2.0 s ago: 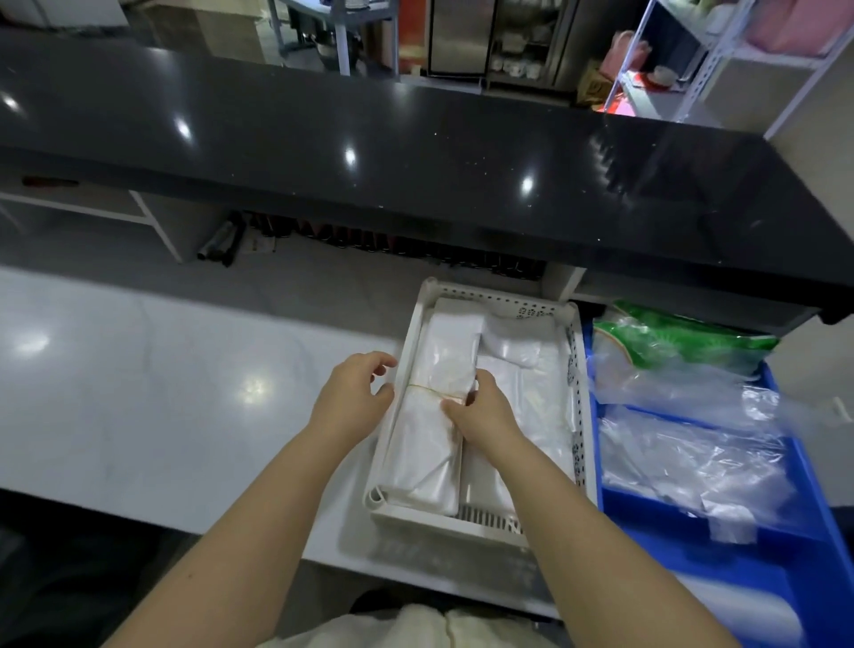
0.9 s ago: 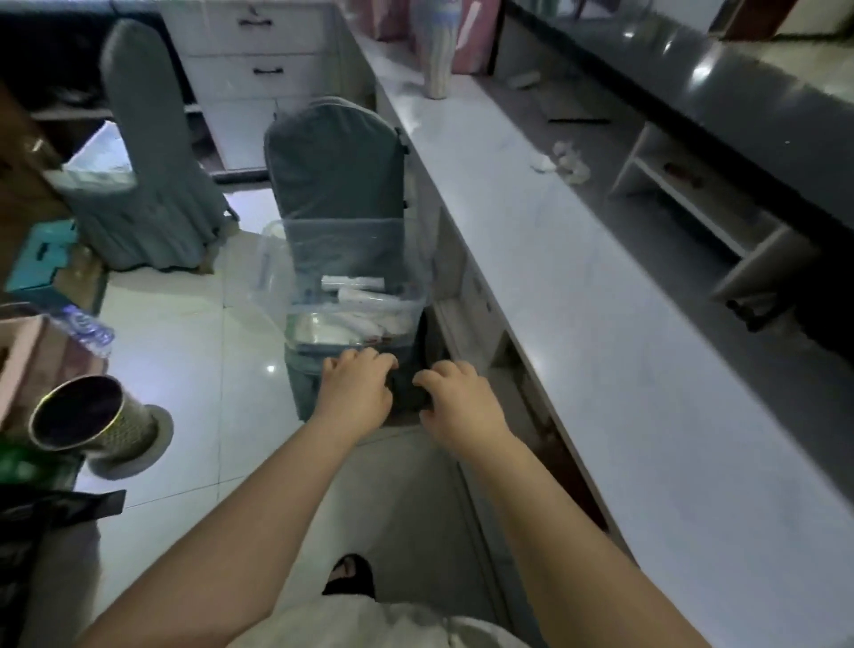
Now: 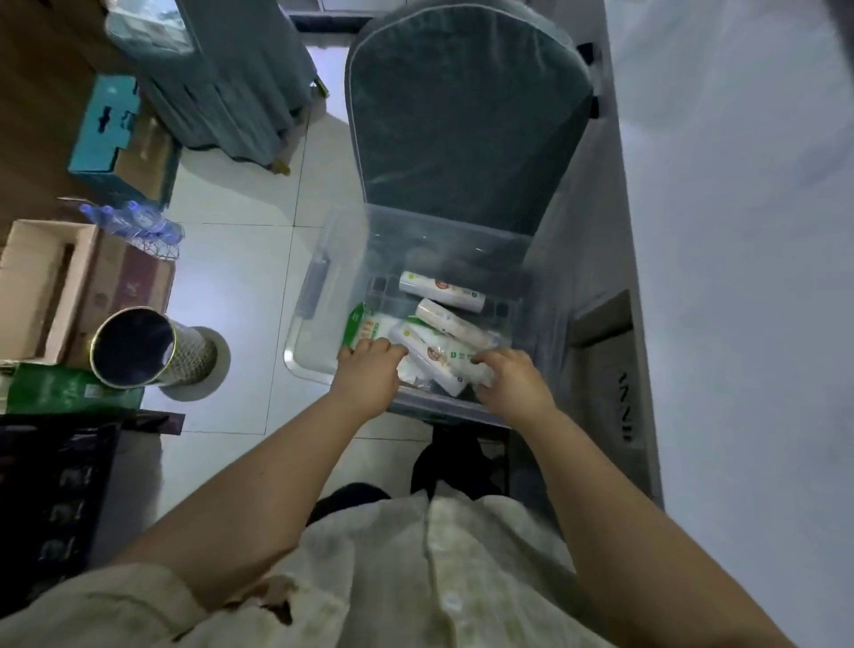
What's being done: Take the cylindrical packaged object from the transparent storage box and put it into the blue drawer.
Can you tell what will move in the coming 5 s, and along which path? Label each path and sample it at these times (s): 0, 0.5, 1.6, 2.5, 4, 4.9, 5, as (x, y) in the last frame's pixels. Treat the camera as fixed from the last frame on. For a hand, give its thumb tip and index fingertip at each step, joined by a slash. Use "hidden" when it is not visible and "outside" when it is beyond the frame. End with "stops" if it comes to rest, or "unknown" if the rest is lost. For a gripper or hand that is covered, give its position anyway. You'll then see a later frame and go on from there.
white packaged roll with brown logo: (430, 358) (433, 365) (462, 324) outside hidden hidden hidden
white packaged roll with printed label: (455, 325) (449, 317) (515, 279) hidden hidden hidden hidden
left hand: (390, 368)/(401, 346) (411, 357)/(431, 337) (414, 318)/(459, 291) unknown
right hand: (478, 388)/(475, 360) (469, 343)/(465, 315) (535, 339)/(574, 287) unknown

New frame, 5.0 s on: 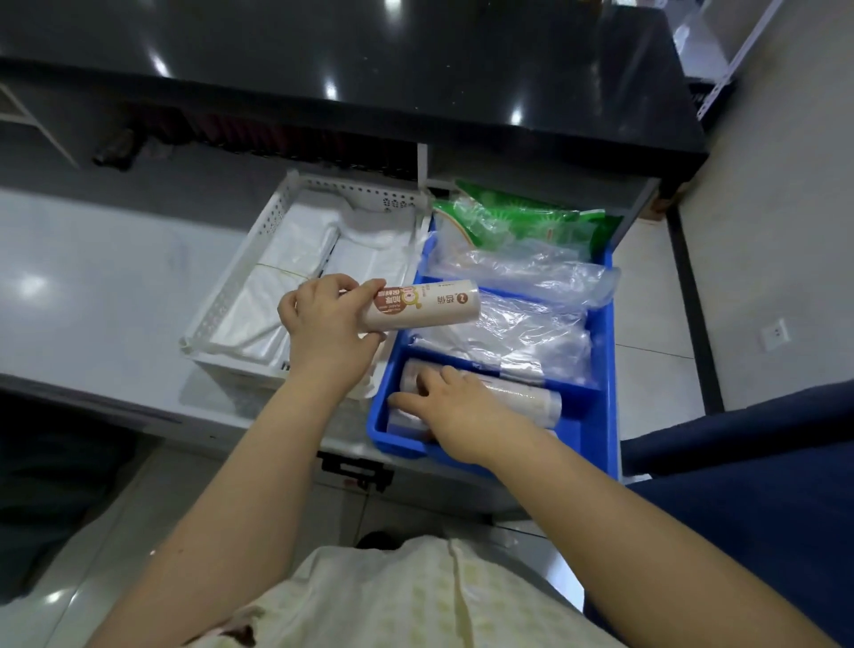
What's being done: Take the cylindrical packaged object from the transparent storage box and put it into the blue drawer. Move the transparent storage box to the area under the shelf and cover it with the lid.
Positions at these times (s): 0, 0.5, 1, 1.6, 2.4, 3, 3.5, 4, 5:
white packaged roll with brown logo: (411, 306) (408, 319) (412, 344) (513, 439) hidden hidden hidden hidden hidden
white packaged roll with printed label: (483, 394) (479, 417) (479, 417) (479, 417) (479, 417) hidden hidden hidden hidden
cling film roll with cardboard core: (470, 438) (512, 438) (563, 387) (599, 333) (483, 408) stops
left hand: (377, 335)/(379, 283) (371, 348)/(372, 297) (372, 368)/(380, 315) (493, 436)/(500, 388) (359, 349)/(357, 313) outside outside outside outside
right hand: (433, 421)/(387, 385) (439, 425)/(418, 383) (523, 358)/(554, 299) (563, 328)/(599, 256) (408, 388)/(398, 343) (4, 471)/outside outside outside outside

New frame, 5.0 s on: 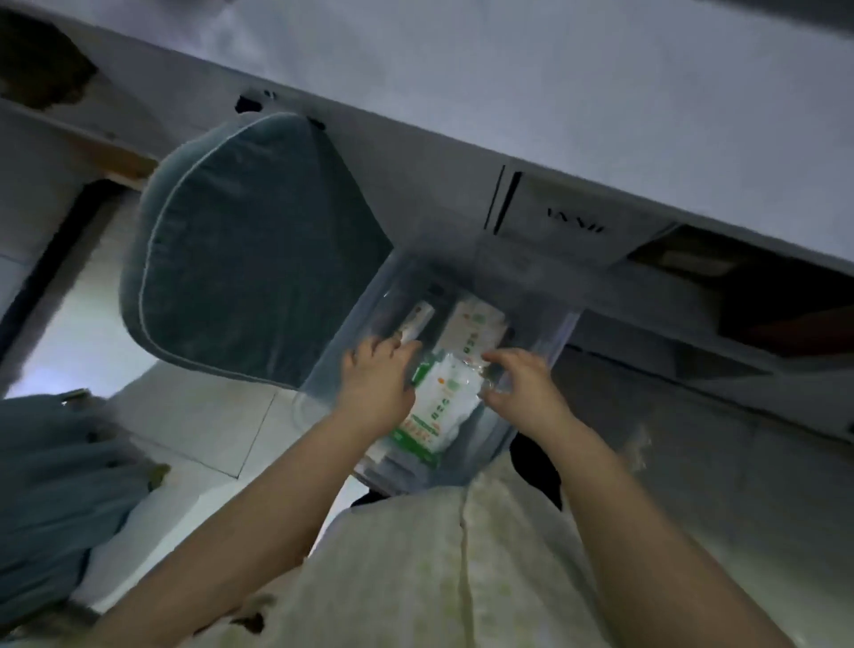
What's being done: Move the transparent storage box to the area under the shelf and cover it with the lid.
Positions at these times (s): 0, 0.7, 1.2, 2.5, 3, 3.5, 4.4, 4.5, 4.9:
transparent storage box: (440, 367) (438, 369) (450, 368) hidden hidden hidden outside outside outside
left hand: (406, 384)/(415, 337) (368, 395)/(347, 330) (328, 395)/(366, 354) unknown
right hand: (482, 392)/(484, 356) (471, 464)/(515, 443) (481, 495)/(500, 470) unknown

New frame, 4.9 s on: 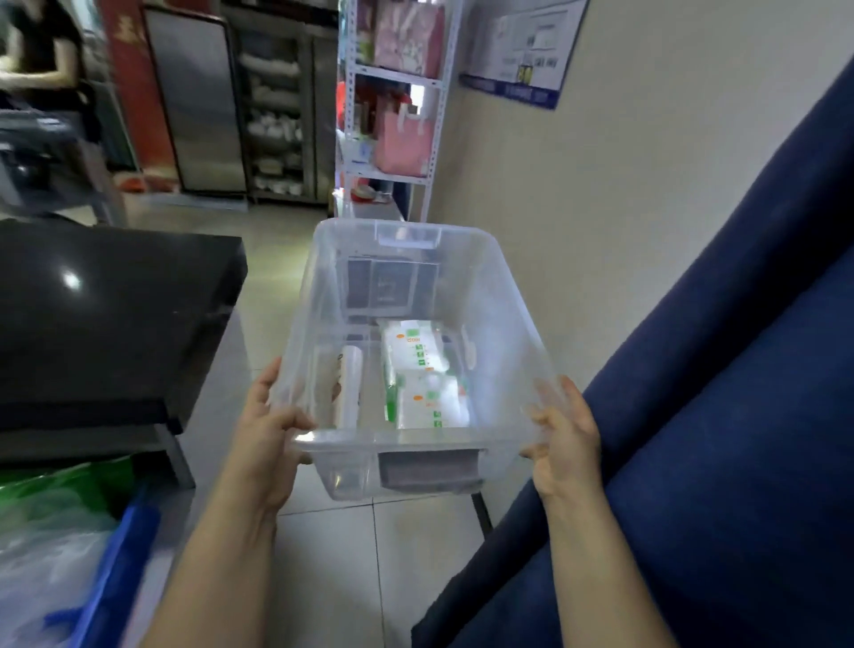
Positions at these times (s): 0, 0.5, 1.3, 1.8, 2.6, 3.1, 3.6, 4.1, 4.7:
transparent storage box: (411, 358) (388, 284) (317, 203) (255, 177) (262, 168) (280, 186) (298, 205) (319, 216) (330, 228)
left hand: (312, 428)/(297, 359) (338, 320)/(317, 281) (285, 213)/(272, 195) (230, 181)/(223, 164) (230, 157)/(231, 149) (249, 167)/(258, 164) (274, 183)/(286, 187) (296, 198)/(309, 198) (313, 210)/(318, 211)
right hand: (536, 417)/(558, 376) (469, 304)/(470, 284) (366, 206)/(371, 195) (298, 178)/(299, 174) (288, 175)/(290, 170) (289, 189)/(300, 187) (282, 199)/(296, 205) (301, 208)/(316, 213) (308, 221)/(314, 224)

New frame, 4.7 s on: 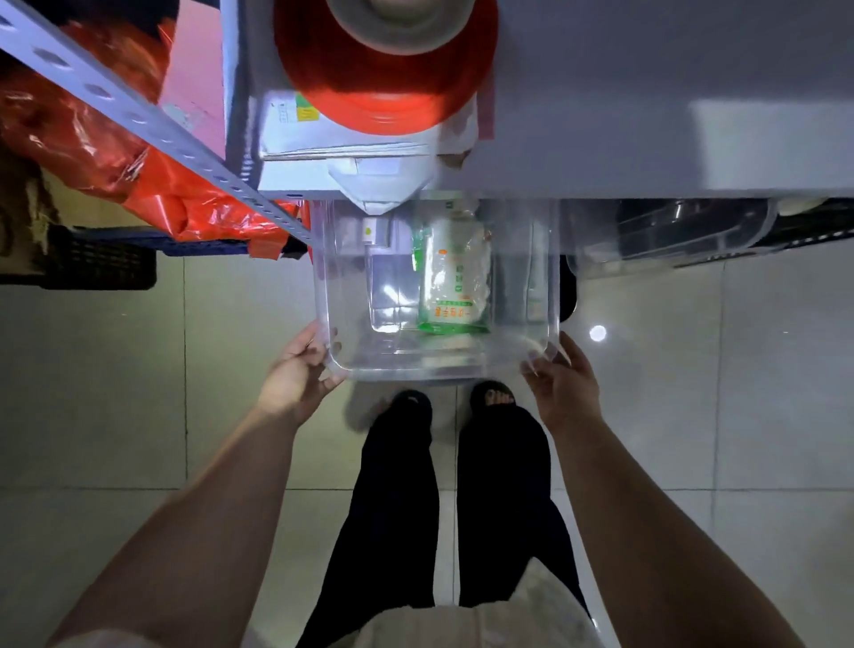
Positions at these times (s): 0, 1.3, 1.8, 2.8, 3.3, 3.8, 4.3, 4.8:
transparent storage box: (438, 274) (427, 253) (427, 253) (427, 253) (427, 253) (427, 253) (427, 253) (433, 259)
transparent box lid: (664, 230) (664, 225) (557, 218) (567, 263) (545, 258) (441, 253) stops
left hand: (325, 351)/(328, 327) (756, 277)/(707, 207) (633, 275)/(641, 213) (570, 292)/(577, 247) (456, 281)/(441, 243) (329, 294)/(306, 265) (322, 302)/(319, 292) (330, 247)/(326, 239)
right hand: (531, 367)/(553, 338) (651, 317)/(637, 310) (585, 270)/(562, 262) (633, 320)/(640, 314) (646, 331)/(678, 320) (550, 289)/(572, 272) (529, 306)/(530, 301) (534, 245)/(554, 232)

